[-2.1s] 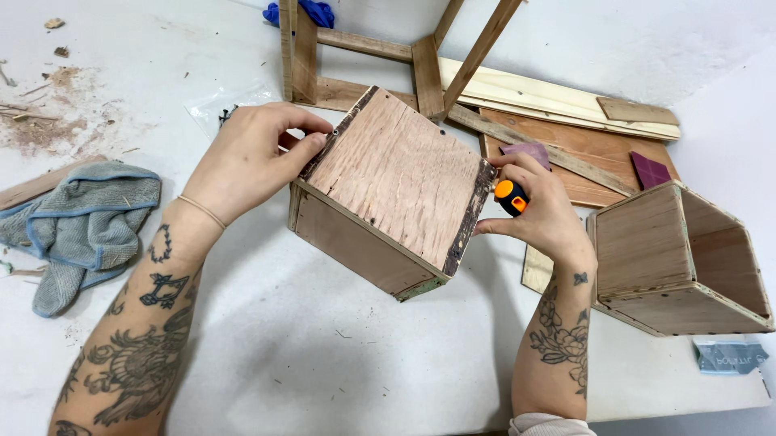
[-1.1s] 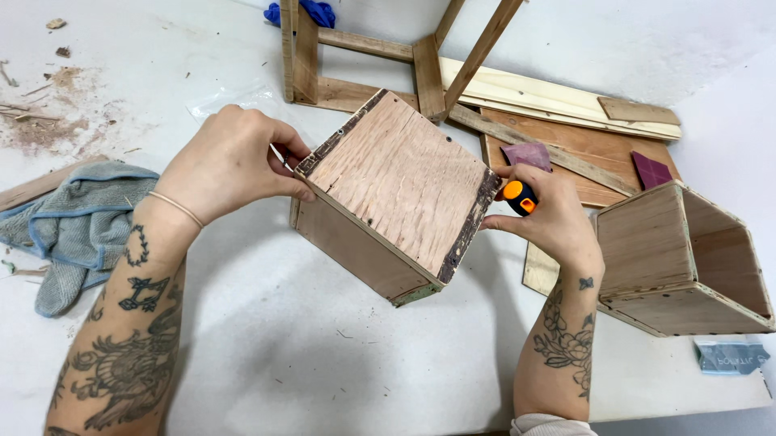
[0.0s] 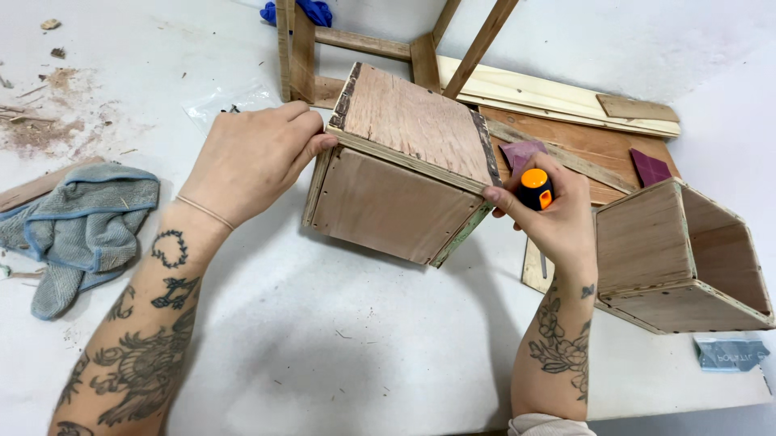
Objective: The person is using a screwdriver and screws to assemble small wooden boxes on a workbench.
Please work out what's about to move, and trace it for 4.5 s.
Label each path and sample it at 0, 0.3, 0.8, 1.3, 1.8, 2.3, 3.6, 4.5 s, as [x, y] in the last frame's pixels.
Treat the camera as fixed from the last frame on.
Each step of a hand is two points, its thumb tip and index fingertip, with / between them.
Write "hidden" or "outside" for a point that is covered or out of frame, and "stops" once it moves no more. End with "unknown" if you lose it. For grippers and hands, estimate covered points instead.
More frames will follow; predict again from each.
black and orange screwdriver: [536, 194] [548, 179] [538, 189] [533, 196] [521, 216] [546, 218] [644, 117] [529, 92]
left hand: [333, 137]/[306, 145] [346, 132]/[326, 143] [334, 139]/[315, 152] [335, 166]/[317, 178] [300, 187]/[301, 205] [384, 180]/[385, 187] [389, 189]/[391, 182] [389, 184]/[383, 181]
right hand: [481, 195]/[507, 196] [496, 165]/[524, 178] [487, 185]/[513, 188] [484, 209]/[510, 206] [489, 229]/[509, 224] [494, 222]/[540, 230] outside outside

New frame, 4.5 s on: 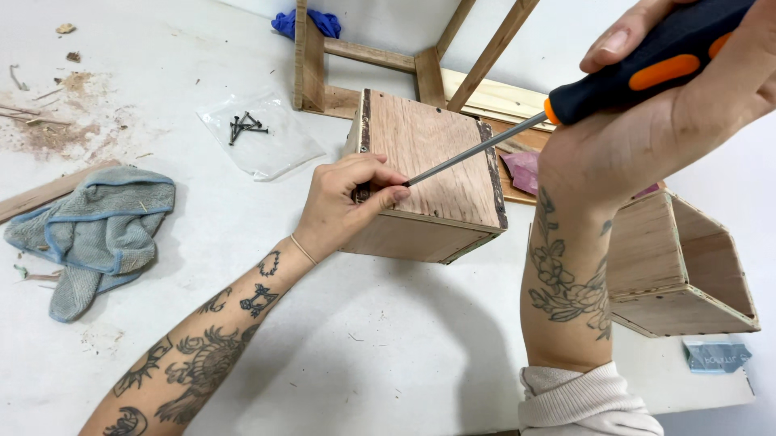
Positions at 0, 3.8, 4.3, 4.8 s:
black and orange screwdriver: [558, 109] [535, 97] [527, 105] [651, 130]
right hand: [765, 1]/[688, 19] outside/[674, 17] [753, 0]/[676, 32] outside/[660, 39]

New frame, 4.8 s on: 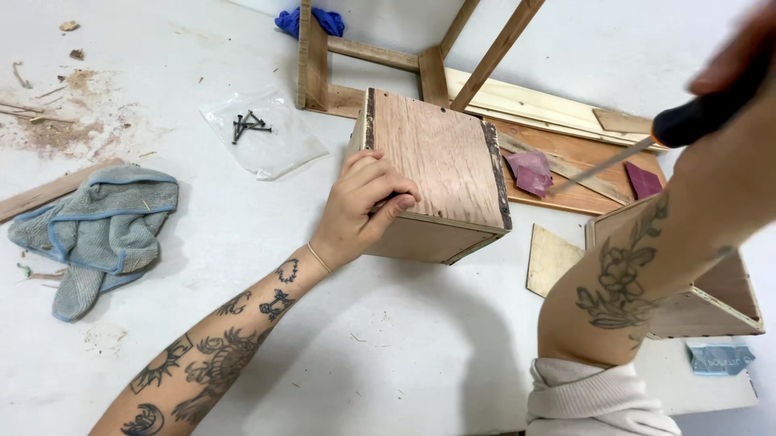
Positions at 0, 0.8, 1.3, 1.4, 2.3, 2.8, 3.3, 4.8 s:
plywood box with dark-edged base: [428, 177] [422, 176] [420, 210] [417, 209] [372, 179] [328, 186] [343, 187] [341, 166]
black and orange screwdriver: [661, 133] [532, 176] [464, 113] [457, 115] [578, 208] [597, 306] [545, 351] [517, 368]
black screw: hidden [404, 202] [431, 280] [424, 278] [449, 229] [397, 268] [397, 275] [420, 283]
left hand: [410, 195]/[414, 201] [412, 225]/[388, 171] [342, 165]/[318, 130] [334, 162]/[322, 140] [349, 86]/[338, 99] [362, 92]/[337, 89] [380, 103]/[335, 85] [411, 274]/[405, 271]
right hand: outside/[671, 41] [387, 95]/[421, 117] [423, 116]/[447, 133] [418, 121]/[444, 134] [610, 217]/[621, 183] [612, 367]/[594, 325] [545, 375]/[561, 346] [522, 382]/[530, 363]

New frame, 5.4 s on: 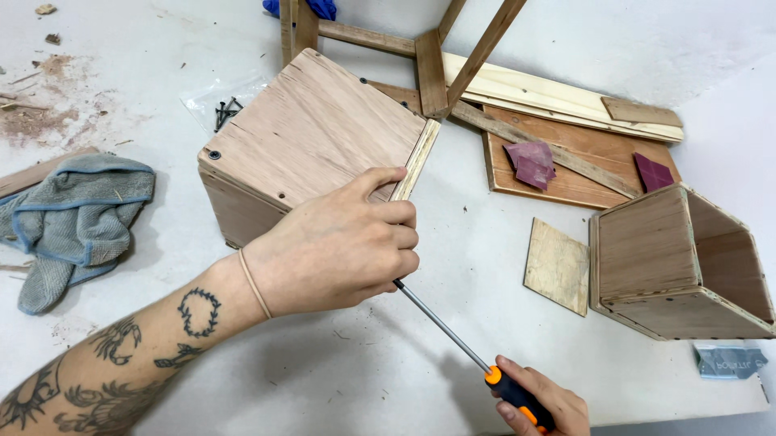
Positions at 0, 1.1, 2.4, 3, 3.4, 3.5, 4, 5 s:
plywood box with dark-edged base: [315, 155] [320, 174] [318, 171] [318, 172] [317, 171] [316, 171] [318, 173] [318, 183]
black and orange screwdriver: [493, 375] [496, 368] [493, 374] [490, 375] [501, 373] [502, 377] [494, 375] [526, 374]
black screw: [396, 282] [383, 272] [368, 272] [367, 273] [362, 274] [362, 273] [361, 275] [387, 285]
left hand: [394, 281]/[384, 267] [261, 139]/[290, 126] [233, 124]/[271, 125] [228, 128]/[268, 128] [225, 124]/[265, 125] [223, 126]/[264, 124] [222, 124]/[262, 122] [185, 151]/[285, 140]
right hand: [500, 401]/[505, 363] [521, 392]/[501, 364] [516, 418]/[512, 381] [521, 399]/[489, 369] [536, 390]/[523, 381] [542, 391]/[517, 382] [520, 403]/[503, 382] [539, 388]/[548, 366]

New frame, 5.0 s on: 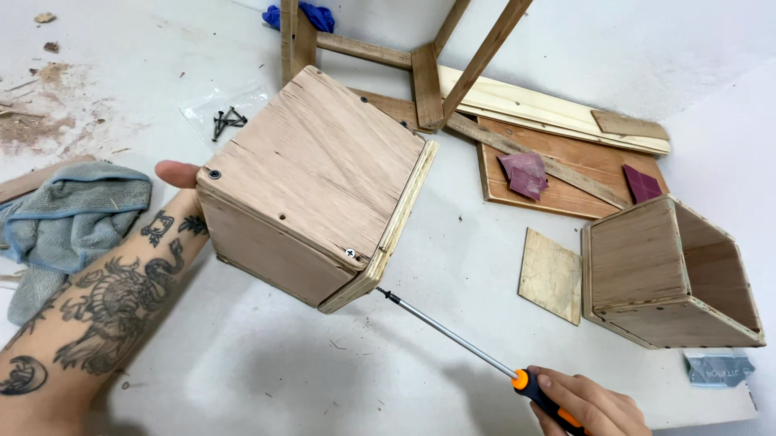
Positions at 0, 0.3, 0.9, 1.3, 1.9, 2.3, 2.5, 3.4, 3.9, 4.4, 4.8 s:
black and orange screwdriver: [520, 380] [523, 375] [505, 380] [506, 382] [503, 388] [493, 388] [484, 388] [494, 380] [507, 374] [500, 376] [520, 366]
black screw: [383, 292] [380, 289] [367, 297] [371, 300] [365, 297] [361, 296] [364, 286] [367, 278] [369, 275] [391, 270] [386, 270]
left hand: [185, 159]/[283, 148] [205, 210]/[273, 189] [212, 208]/[282, 184] [203, 202]/[277, 173] [244, 213]/[249, 197] [249, 177]/[221, 193] [253, 169]/[219, 187] [253, 154]/[236, 165] [249, 154]/[238, 162] [267, 159]/[229, 182] [269, 156]/[231, 177]
right hand: [533, 394]/[542, 372] [535, 380]/[548, 373] [531, 406]/[510, 370] [524, 420]/[520, 385] [519, 393]/[520, 386] [510, 406]/[507, 375] [517, 415]/[481, 382] [511, 414]/[504, 378] [537, 396]/[529, 379] [524, 406]/[496, 371] [549, 392]/[545, 372]

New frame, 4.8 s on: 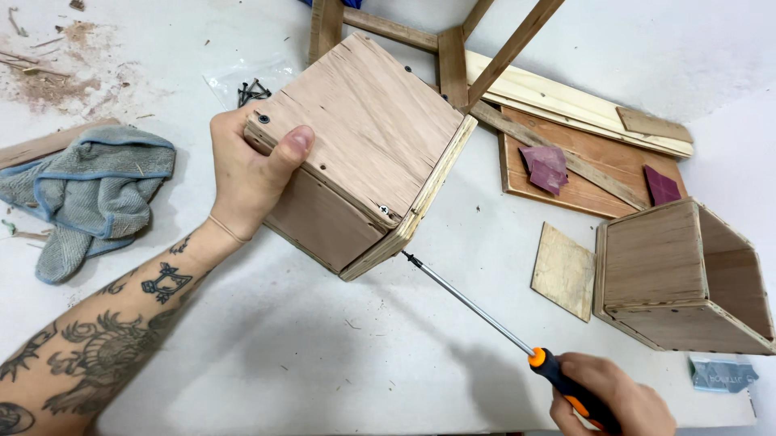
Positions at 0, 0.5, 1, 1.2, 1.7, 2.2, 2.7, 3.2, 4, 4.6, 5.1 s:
black and orange screwdriver: [537, 357] [512, 361] [528, 363] [517, 358] [536, 360] [510, 361] [528, 354] [517, 348] [516, 347] [506, 354] [524, 360]
black screw: [406, 254] [403, 256] [400, 254] [401, 255] [399, 253] [401, 255] [399, 252] [396, 252] [393, 251] stops
left hand: [307, 130]/[266, 149] [310, 131]/[263, 153] [306, 129]/[259, 150] [309, 131]/[259, 152] [303, 127]/[255, 149] [309, 131]/[257, 151] [304, 128]/[261, 149] [305, 128]/[257, 150] [302, 124]/[259, 145] [301, 121]/[258, 143] [296, 119]/[260, 141]
right hand: [565, 384]/[563, 365] [550, 377]/[529, 363] [539, 381]/[548, 375] [544, 384]/[536, 361] [564, 380]/[558, 375] [543, 375]/[520, 370] [541, 358]/[550, 360] [536, 385]/[532, 354] [539, 393]/[535, 355] [530, 385]/[525, 363] [555, 385]/[553, 377]

